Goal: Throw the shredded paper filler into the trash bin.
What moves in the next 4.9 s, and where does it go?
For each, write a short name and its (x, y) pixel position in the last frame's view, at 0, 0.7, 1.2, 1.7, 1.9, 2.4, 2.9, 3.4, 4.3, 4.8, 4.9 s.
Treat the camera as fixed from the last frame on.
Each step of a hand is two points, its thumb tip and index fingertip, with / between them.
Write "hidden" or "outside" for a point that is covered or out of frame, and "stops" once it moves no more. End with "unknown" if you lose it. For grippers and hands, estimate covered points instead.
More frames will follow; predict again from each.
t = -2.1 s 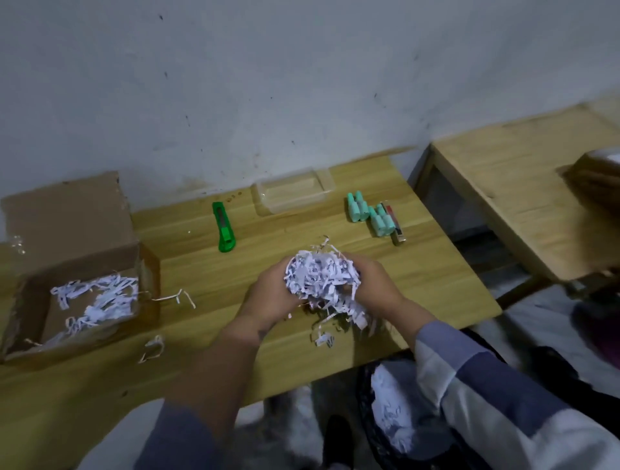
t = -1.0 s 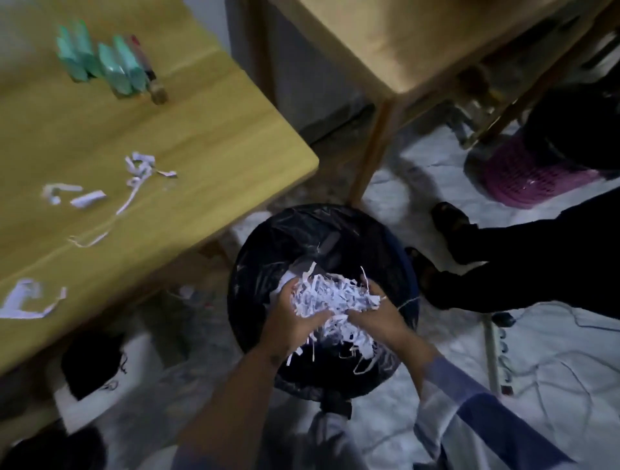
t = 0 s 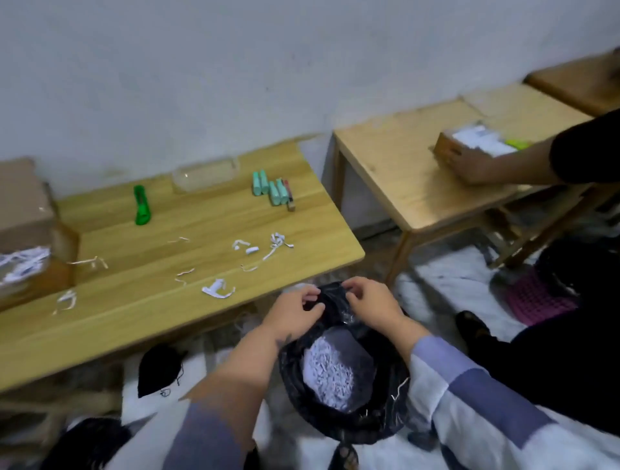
small white paper scraps: (247, 257) (247, 257) (223, 244) (210, 245) (216, 250) (201, 249) (198, 253) (192, 255) (204, 241) (281, 264) (301, 270)
left hand: (322, 307)/(319, 295) (143, 304)/(128, 287) (137, 275)/(130, 260) (139, 248)/(139, 232) (156, 246)/(152, 230) (177, 253)/(187, 235) (153, 261)/(158, 242) (157, 262)/(158, 243) (161, 262)/(158, 243) (168, 265)/(161, 244) (182, 263)/(177, 241)
right hand: (349, 294)/(342, 286) (230, 270)/(243, 247) (173, 259)/(195, 237) (195, 227)/(207, 223) (218, 231)/(235, 218) (191, 241)/(196, 238) (174, 274)/(193, 235) (169, 260)/(181, 255) (197, 237)/(207, 241) (277, 267)/(286, 273) (299, 274)/(303, 283)

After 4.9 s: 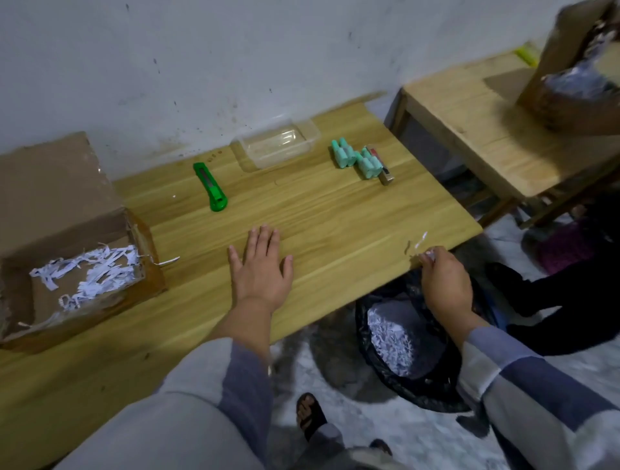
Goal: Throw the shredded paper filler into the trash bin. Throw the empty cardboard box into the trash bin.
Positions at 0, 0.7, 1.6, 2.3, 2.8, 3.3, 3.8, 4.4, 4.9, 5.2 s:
small white paper scraps: (423, 250) (447, 335) hidden hidden hidden hidden hidden hidden hidden hidden
brown cardboard box: (73, 271) (73, 271) (73, 271) (73, 271) (79, 262) (99, 254) (107, 248) (126, 246) (280, 215) (409, 243)
left hand: (287, 251)/(273, 227) (354, 256)/(346, 229) (309, 269)/(308, 252) (51, 352)/(11, 322) (60, 309)/outside (57, 307)/outside (53, 293)/outside outside/(12, 255) (204, 242)/(187, 211) (383, 262)/(364, 234)
right hand: (426, 255)/(427, 264) (459, 292)/(466, 301) (414, 250)/(401, 247) (144, 276)/(148, 271) (133, 238)/(134, 241) (99, 209)/(85, 201) (98, 158)/(104, 175) (127, 222)/(134, 202) (316, 225)/(320, 194) (491, 272)/(491, 238)

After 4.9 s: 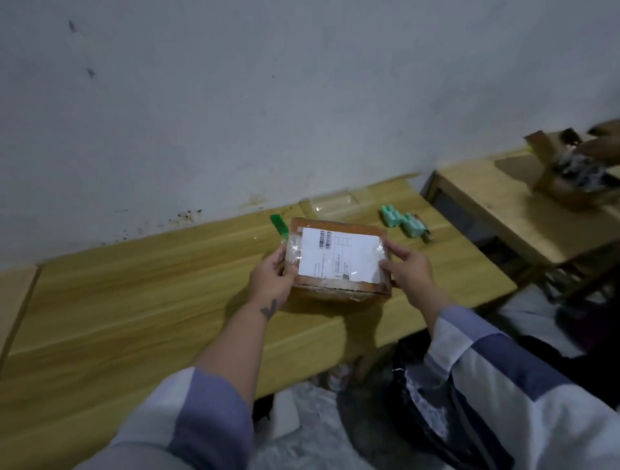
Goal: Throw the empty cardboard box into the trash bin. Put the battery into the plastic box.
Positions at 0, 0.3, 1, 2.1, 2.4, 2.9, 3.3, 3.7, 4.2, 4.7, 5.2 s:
brown cardboard box: (338, 260) (450, 295) (488, 407) (437, 399) (437, 399) (437, 399) hidden hidden hidden hidden hidden
bunch of mint green and red batteries: (404, 222) (404, 222) (404, 222) (404, 222) (404, 222) (404, 222) (400, 214) (394, 208) (347, 183) (329, 201) (328, 207)
left hand: (296, 269)/(283, 245) (437, 299)/(419, 275) (489, 377)/(480, 364) (497, 320)/(487, 312) (446, 275)/(432, 266) (353, 222)/(336, 208) (339, 207)/(304, 191) (336, 207)/(302, 192) (338, 212)/(300, 199) (327, 219)/(300, 201) (327, 220)/(302, 198)
right hand: (381, 265)/(383, 242) (532, 316)/(528, 288) (582, 421)/(574, 398) (553, 327)/(541, 315) (504, 279)/(492, 269) (418, 230)/(413, 221) (406, 211)/(403, 210) (384, 216)/(394, 206) (346, 191)/(347, 179) (335, 206)/(326, 196) (334, 208)/(323, 202)

